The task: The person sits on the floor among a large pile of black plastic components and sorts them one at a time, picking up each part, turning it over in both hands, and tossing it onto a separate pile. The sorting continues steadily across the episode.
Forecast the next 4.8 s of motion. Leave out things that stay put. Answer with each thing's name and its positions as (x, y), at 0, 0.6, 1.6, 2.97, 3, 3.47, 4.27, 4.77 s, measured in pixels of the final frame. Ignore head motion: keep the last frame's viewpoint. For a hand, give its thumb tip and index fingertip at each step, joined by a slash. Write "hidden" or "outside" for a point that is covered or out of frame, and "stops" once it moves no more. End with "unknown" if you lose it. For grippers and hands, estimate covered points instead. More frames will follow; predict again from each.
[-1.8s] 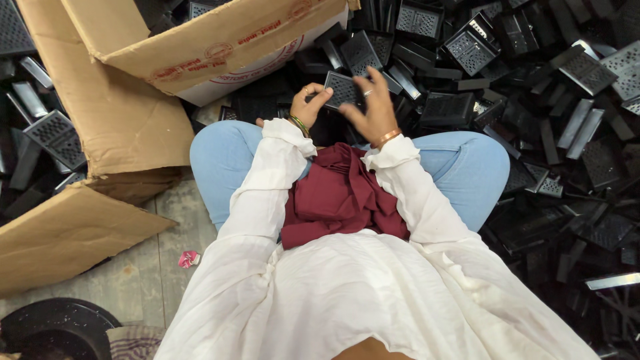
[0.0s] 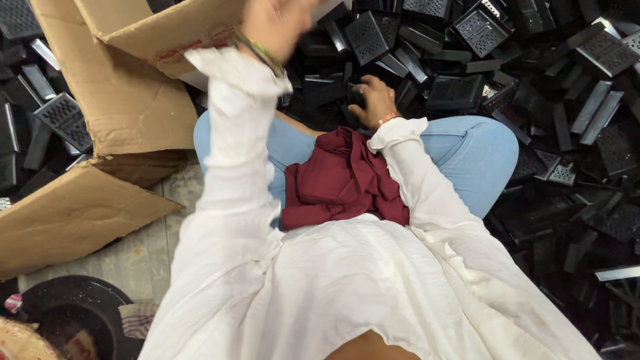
black perforated plastic case: (357, 100) (374, 75) (324, 91) (318, 99) (320, 95) (336, 83) hidden hidden
left hand: (316, 1)/outside (329, 82)/(316, 72) (287, 60)/(311, 55) (327, 90)/(323, 67) (330, 91)/(326, 72) (334, 107)/(334, 112) (298, 88)/(298, 72) (275, 58)/(286, 48)
right hand: (352, 106)/(356, 86) (379, 84)/(385, 55) (327, 115)/(333, 88) (342, 111)/(337, 103) (343, 110)/(338, 102) (354, 105)/(354, 95) (372, 90)/(375, 81) (319, 81)/(322, 71)

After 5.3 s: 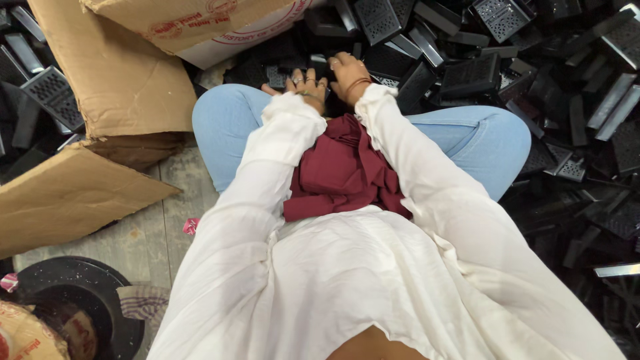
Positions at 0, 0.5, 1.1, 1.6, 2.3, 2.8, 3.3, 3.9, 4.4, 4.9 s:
black perforated plastic case: (322, 68) (323, 69) (325, 72) (329, 71) (339, 51) hidden hidden hidden hidden hidden
black perforated plastic case: hidden hidden hidden hidden hidden hidden hidden (288, 60) (529, 50) (522, 49)
left hand: (298, 96)/(295, 74) (304, 49)/(275, 19) (283, 41)/(320, 38) (303, 45)/(328, 39) (345, 79)/(341, 65) (226, 69)/(214, 78) (251, 99)/(228, 90) (287, 78)/(284, 61) (382, 107)/(383, 68) (227, 120)/(221, 110)
right hand: (330, 77)/(326, 54) (335, 70)/(342, 58) (323, 92)/(340, 64) (322, 87)/(334, 61) (356, 70)/(357, 58) (278, 38)/(277, 20) (279, 95)/(254, 53) (305, 59)/(295, 40) (515, 75)/(542, 44) (511, 73)/(537, 47)

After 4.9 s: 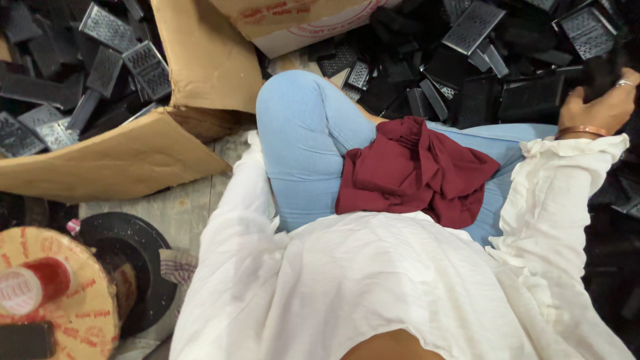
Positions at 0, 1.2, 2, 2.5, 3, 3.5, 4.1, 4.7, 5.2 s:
black perforated plastic case: (600, 75) (573, 74) (568, 86) (569, 92) (556, 85) (562, 81) (548, 84) (525, 60) (539, 56)
left hand: (277, 112)/(273, 102) (404, 30)/(404, 17) (297, 75)/(287, 54) (362, 56)/(354, 39) (275, 129)/(267, 101) (284, 127)/(275, 107) (304, 120)/(295, 104) (297, 67)/(280, 48) (335, 69)/(333, 66)
right hand: (582, 100)/(618, 75) (561, 95)/(590, 71) (551, 112)/(578, 93) (549, 117)/(573, 101) (539, 106)/(564, 88) (544, 104)/(575, 83) (534, 98)/(561, 87) (515, 82)/(544, 59) (518, 76)/(549, 55)

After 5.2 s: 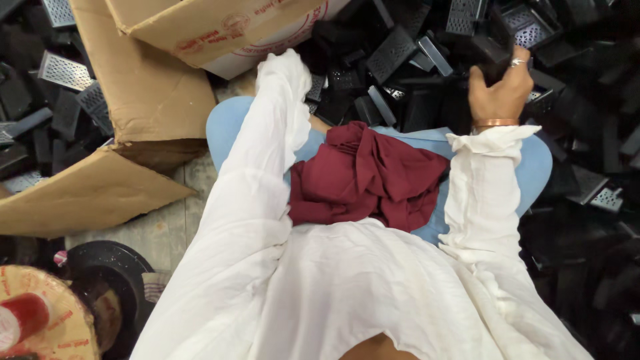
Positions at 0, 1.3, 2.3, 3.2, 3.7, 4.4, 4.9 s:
black perforated plastic case: (492, 50) (465, 64) (473, 63) (419, 17) (378, 60) (358, 77) (355, 47)
black plastic shell: hidden hidden (371, 88) (349, 81) (358, 81) hidden hidden
left hand: (297, 82)/(296, 78) (318, 90)/(317, 64) (360, 100)/(359, 80) (335, 42)/(350, 39) (330, 44)/(370, 44) (354, 52)/(360, 39) (359, 71)/(354, 49)
right hand: (476, 72)/(501, 48) (450, 76)/(478, 57) (464, 53)/(508, 33) (417, 39)/(429, 14) (367, 81)/(383, 62) (363, 94)/(370, 71) (374, 73)/(385, 51)

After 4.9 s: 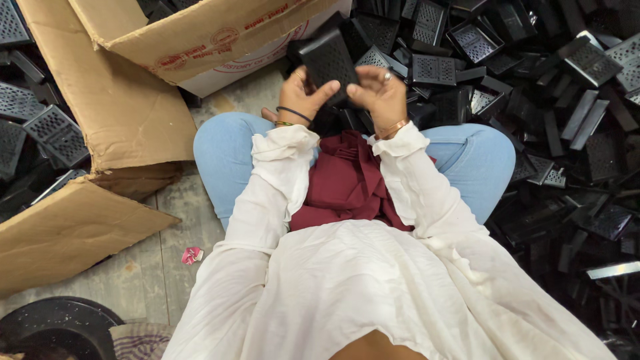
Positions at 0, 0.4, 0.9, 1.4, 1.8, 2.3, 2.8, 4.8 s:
black perforated plastic case: (328, 63) (322, 48) (312, 24) hidden hidden hidden hidden hidden
left hand: (331, 85)/(324, 65) (295, 67)/(297, 42) (312, 62)/(315, 54) (285, 42)/(292, 48) (304, 51)/(307, 59) (327, 79)/(339, 74) (316, 68)/(316, 63) (273, 56)/(297, 60)

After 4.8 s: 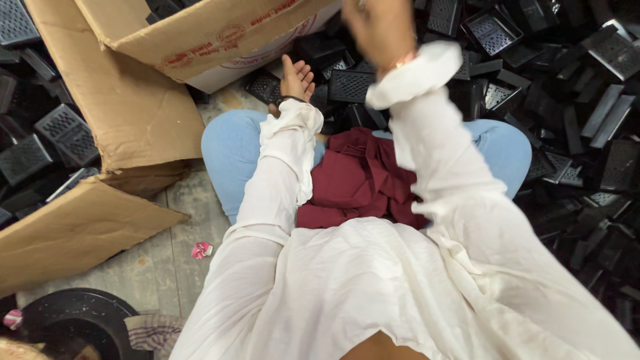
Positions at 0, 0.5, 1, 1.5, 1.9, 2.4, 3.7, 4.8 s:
black perforated plastic case: hidden hidden (357, 102) (336, 85) (363, 79) (339, 83) (330, 88) hidden
black plastic shell: hidden hidden (320, 54) (311, 69) (323, 90) (326, 92) hidden hidden
left hand: (281, 48)/(305, 52) (329, 48)/(304, 23) (334, 56)/(301, 24) (305, 61)/(314, 62) (296, 55)/(324, 52) (303, 66)/(328, 65) (331, 75)/(327, 52) (248, 47)/(255, 49)
right hand: (346, 42)/(353, 11) (369, 91)/(364, 81) (359, 121)/(365, 97) (341, 116)/(343, 91) (359, 97)/(371, 74) (331, 108)/(342, 83) (343, 104)/(347, 79) unknown

